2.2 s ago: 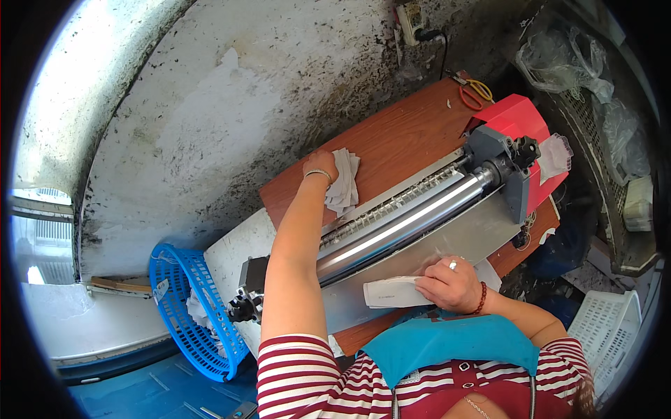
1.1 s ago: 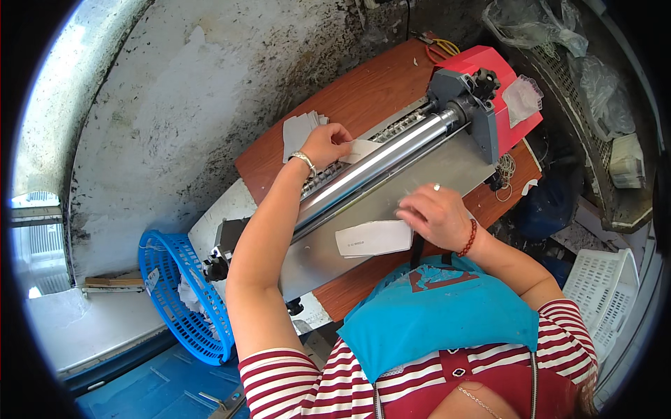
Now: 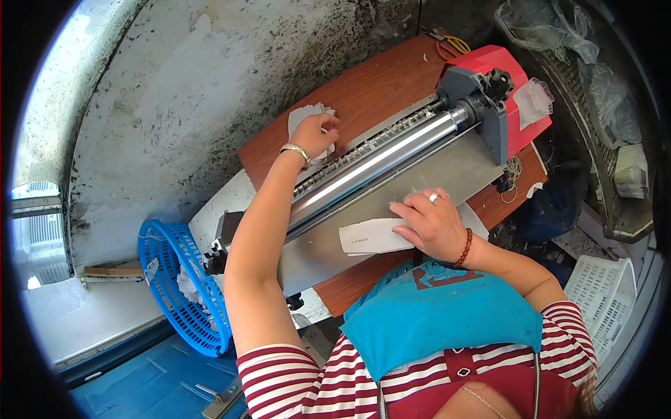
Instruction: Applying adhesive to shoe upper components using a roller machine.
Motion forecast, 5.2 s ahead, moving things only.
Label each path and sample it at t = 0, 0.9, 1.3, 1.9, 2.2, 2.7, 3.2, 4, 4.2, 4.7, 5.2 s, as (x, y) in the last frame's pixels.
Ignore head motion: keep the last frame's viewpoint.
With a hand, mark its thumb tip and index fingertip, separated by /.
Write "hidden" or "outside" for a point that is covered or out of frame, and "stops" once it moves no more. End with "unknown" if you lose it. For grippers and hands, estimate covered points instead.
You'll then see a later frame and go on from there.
white fabric shoe piece: (377, 236) (376, 152) (306, 93) (309, 119) (303, 124) (303, 124) (303, 124) hidden hidden hidden hidden
white fabric shoe piece: hidden (377, 236) (377, 236) (377, 236) (374, 238) (385, 228) (371, 142) (310, 121) stops
left hand: (334, 133)/(336, 124) (363, 146)/(361, 141) (299, 108)/(295, 102) (323, 136)/(323, 129) (334, 135)/(334, 127) (346, 135)/(346, 128) (365, 143)/(363, 137) (322, 145)/(321, 133) (329, 138)/(330, 126) (340, 137)/(341, 126) (345, 137)/(347, 126)
right hand: (405, 223)/(398, 215) (418, 204)/(421, 190) (401, 236)/(398, 223) (393, 234)/(386, 219) (392, 231)/(388, 220) (405, 223)/(407, 216) (411, 213)/(414, 202) (397, 230)/(392, 222) (397, 229)/(393, 223) (387, 232)/(384, 225) (389, 226)/(391, 223)

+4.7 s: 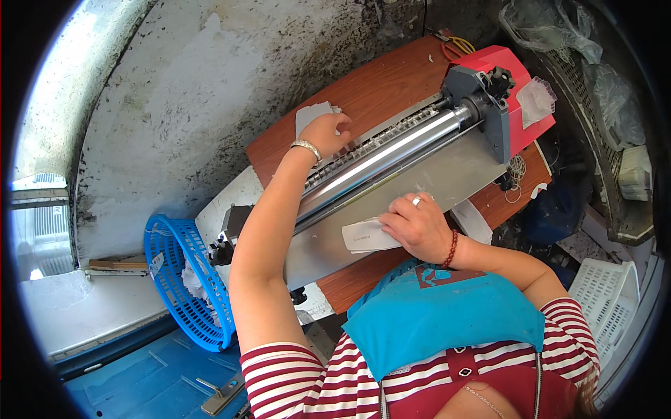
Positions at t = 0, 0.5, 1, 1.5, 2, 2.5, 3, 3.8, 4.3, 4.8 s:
white fabric shoe piece: (376, 235) (377, 231) (392, 215) (394, 216) (420, 211) (381, 133) (298, 97) (311, 126) (311, 126) hidden
white fabric shoe piece: hidden hidden hidden hidden (391, 217) (391, 217) (392, 216) (388, 139) (302, 109) (324, 128)
white fabric shoe piece: hidden hidden hidden hidden hidden hidden hidden (397, 215) (397, 215) (415, 197)
left hand: (344, 135)/(346, 125) (349, 135)/(352, 125) (357, 136)/(359, 126) (357, 134)/(360, 126) (366, 140)/(368, 131) (366, 126)/(367, 122) (306, 119)/(306, 113) (378, 134)/(378, 132) (296, 120)/(294, 109) (316, 142)/(314, 134)
right hand: (389, 229)/(387, 222) (391, 222)/(393, 220) (406, 210)/(409, 205) (408, 208)/(410, 203) (428, 202)/(429, 195) (419, 203)/(424, 194) (412, 216)/(413, 212) (429, 186)/(435, 179) (416, 213)/(418, 210) (440, 191)/(441, 188)

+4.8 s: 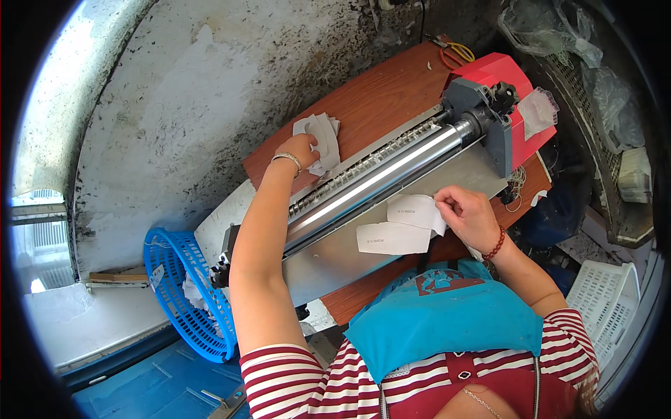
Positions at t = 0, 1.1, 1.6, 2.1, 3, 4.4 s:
white fabric shoe piece: (417, 213) (424, 206) (425, 206) (425, 205) (426, 203) (374, 124)
left hand: (315, 154)/(314, 145) (303, 133)/(300, 130) (301, 137)/(300, 134) (292, 141)/(294, 139) (314, 125)/(313, 121) (357, 129)/(354, 124)

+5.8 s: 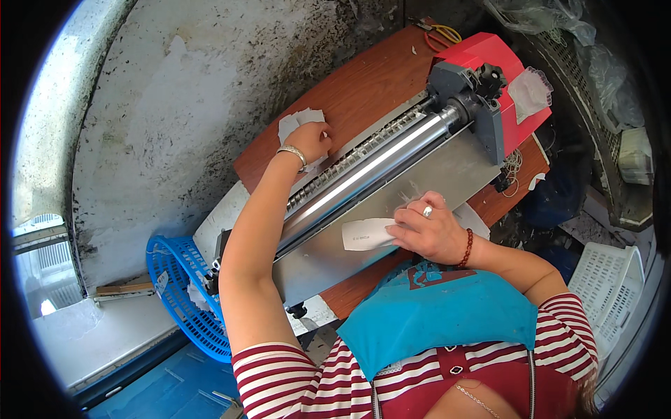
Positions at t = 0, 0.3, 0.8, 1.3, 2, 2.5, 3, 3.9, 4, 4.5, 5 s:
white fabric shoe piece: (373, 234) (400, 205) (372, 137) (310, 138) (299, 130) (299, 130) (299, 130) (299, 130) (299, 130) (299, 130) hidden
stack of white fabric shoe pieces: hidden hidden hidden hidden (458, 219) (461, 228) (366, 258) (369, 247) stops
white fabric shoe piece: hidden hidden hidden hidden hidden hidden hidden (405, 210) (404, 206) (353, 136) (301, 136)
left hand: (325, 141)/(327, 135) (349, 148)/(350, 143) (354, 145)/(352, 140) (294, 144)/(295, 134) (323, 145)/(325, 132) (319, 171)/(323, 154) (305, 172)/(307, 158) (348, 158)/(350, 150) (351, 155)/(353, 149) (330, 137)/(330, 136) (289, 137)/(291, 131)
right hand: (402, 242)/(396, 230) (428, 205)/(425, 197) (423, 206)/(422, 196) (434, 209)/(429, 203) (463, 232)/(472, 211) (463, 245)/(470, 233) (384, 261)/(378, 238) (427, 202)/(424, 199) (426, 198)/(424, 195) (407, 221)/(407, 209) (393, 245)/(388, 232)

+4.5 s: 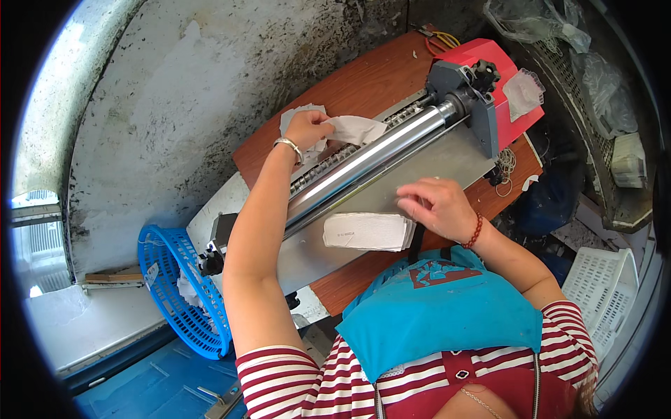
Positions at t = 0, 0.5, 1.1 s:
white fabric shoe piece: (354, 129) (303, 128) (309, 124)
left hand: (332, 128)/(332, 128) (291, 128)/(294, 123) (308, 139)/(310, 130)
right hand: (405, 207)/(406, 196) (391, 231)/(387, 217) (390, 225)/(389, 218)

